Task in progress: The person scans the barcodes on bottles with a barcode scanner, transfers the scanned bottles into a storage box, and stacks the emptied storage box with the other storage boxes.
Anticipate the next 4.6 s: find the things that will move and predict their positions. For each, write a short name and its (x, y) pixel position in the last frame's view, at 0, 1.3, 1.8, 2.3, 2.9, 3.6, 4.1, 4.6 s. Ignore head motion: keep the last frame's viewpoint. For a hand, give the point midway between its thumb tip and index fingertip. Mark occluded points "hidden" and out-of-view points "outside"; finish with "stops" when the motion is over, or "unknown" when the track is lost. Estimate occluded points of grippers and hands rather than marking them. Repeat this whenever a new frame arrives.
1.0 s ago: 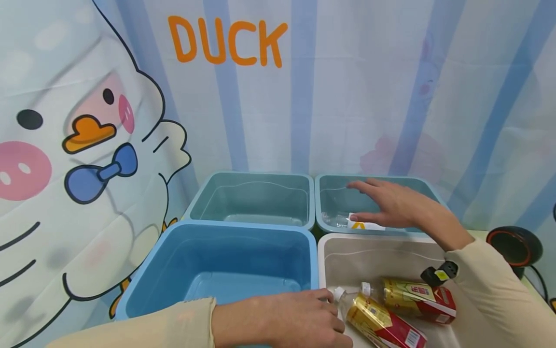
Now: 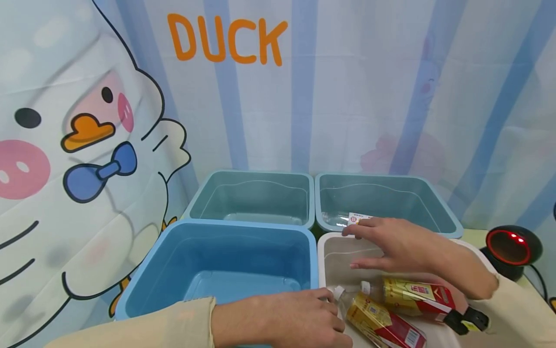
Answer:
bottle with gold and red label: (382, 322) (382, 322) (382, 322) (383, 320) (380, 317) (379, 306) (385, 288) (389, 274)
right hand: (340, 246) (336, 293) (342, 300) (343, 306) (342, 309) (342, 293) (352, 276) (360, 263)

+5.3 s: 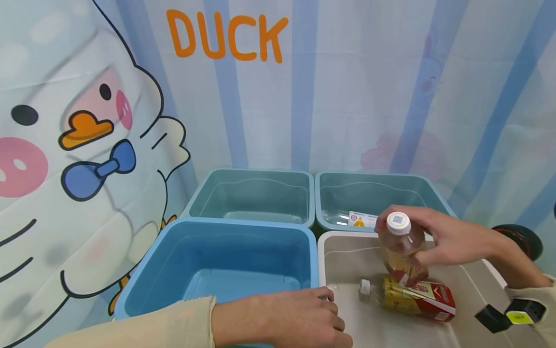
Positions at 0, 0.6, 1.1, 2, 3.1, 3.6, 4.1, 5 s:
bottle with gold and red label: (404, 251) (438, 233) (459, 231) (491, 228) hidden hidden (524, 226) (520, 236)
right hand: (384, 237) (426, 220) (443, 216) (471, 204) unknown

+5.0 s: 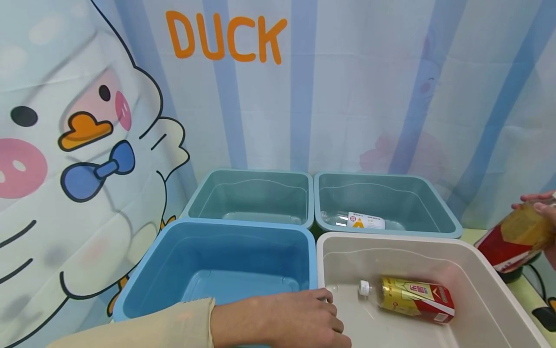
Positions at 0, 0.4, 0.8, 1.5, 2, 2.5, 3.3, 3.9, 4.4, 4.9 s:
bottle with gold and red label: (519, 237) (518, 238) (519, 240) hidden hidden (509, 209) (457, 193) (402, 192) (366, 192) (334, 189)

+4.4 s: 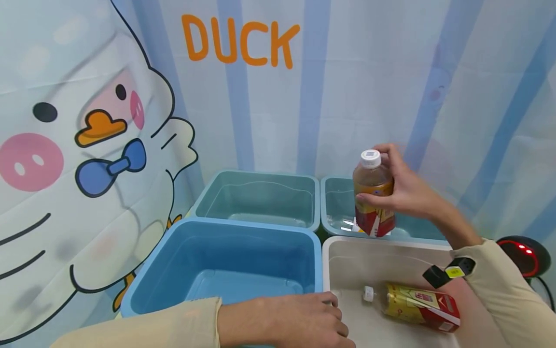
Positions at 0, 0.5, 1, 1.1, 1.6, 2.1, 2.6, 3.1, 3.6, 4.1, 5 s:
bottle with gold and red label: (374, 196) (342, 193) (320, 190) (316, 190) (292, 192) (279, 197) (278, 198) (280, 201) (267, 218) stops
right hand: (356, 175) (322, 178) (292, 181) (287, 182) (263, 187) (248, 192) (247, 193) (250, 194) (257, 191) (273, 191) (298, 217)

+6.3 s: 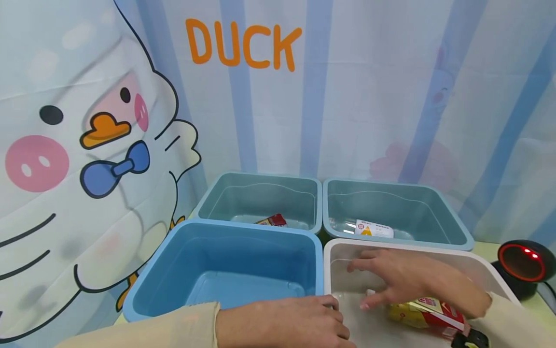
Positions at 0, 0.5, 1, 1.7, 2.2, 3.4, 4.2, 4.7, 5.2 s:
bottle with gold and red label: (416, 311) (416, 311) (416, 311) (416, 316) (416, 319) (416, 307) (416, 278) (425, 258) (446, 246)
right hand: (345, 280) (358, 290) (366, 301) (372, 306) (378, 311) (370, 302) (369, 268) (384, 241) (408, 216)

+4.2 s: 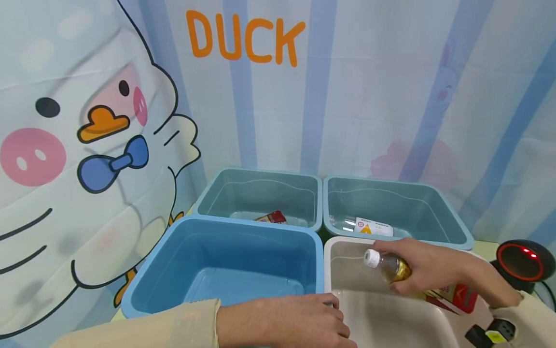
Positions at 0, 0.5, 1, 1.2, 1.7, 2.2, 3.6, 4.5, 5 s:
bottle with gold and red label: (422, 279) (433, 260) (453, 247) (464, 241) (490, 228) (510, 226) hidden hidden (533, 249)
right hand: (369, 267) (385, 239) (409, 215) (421, 208) (452, 194) (474, 190) unknown

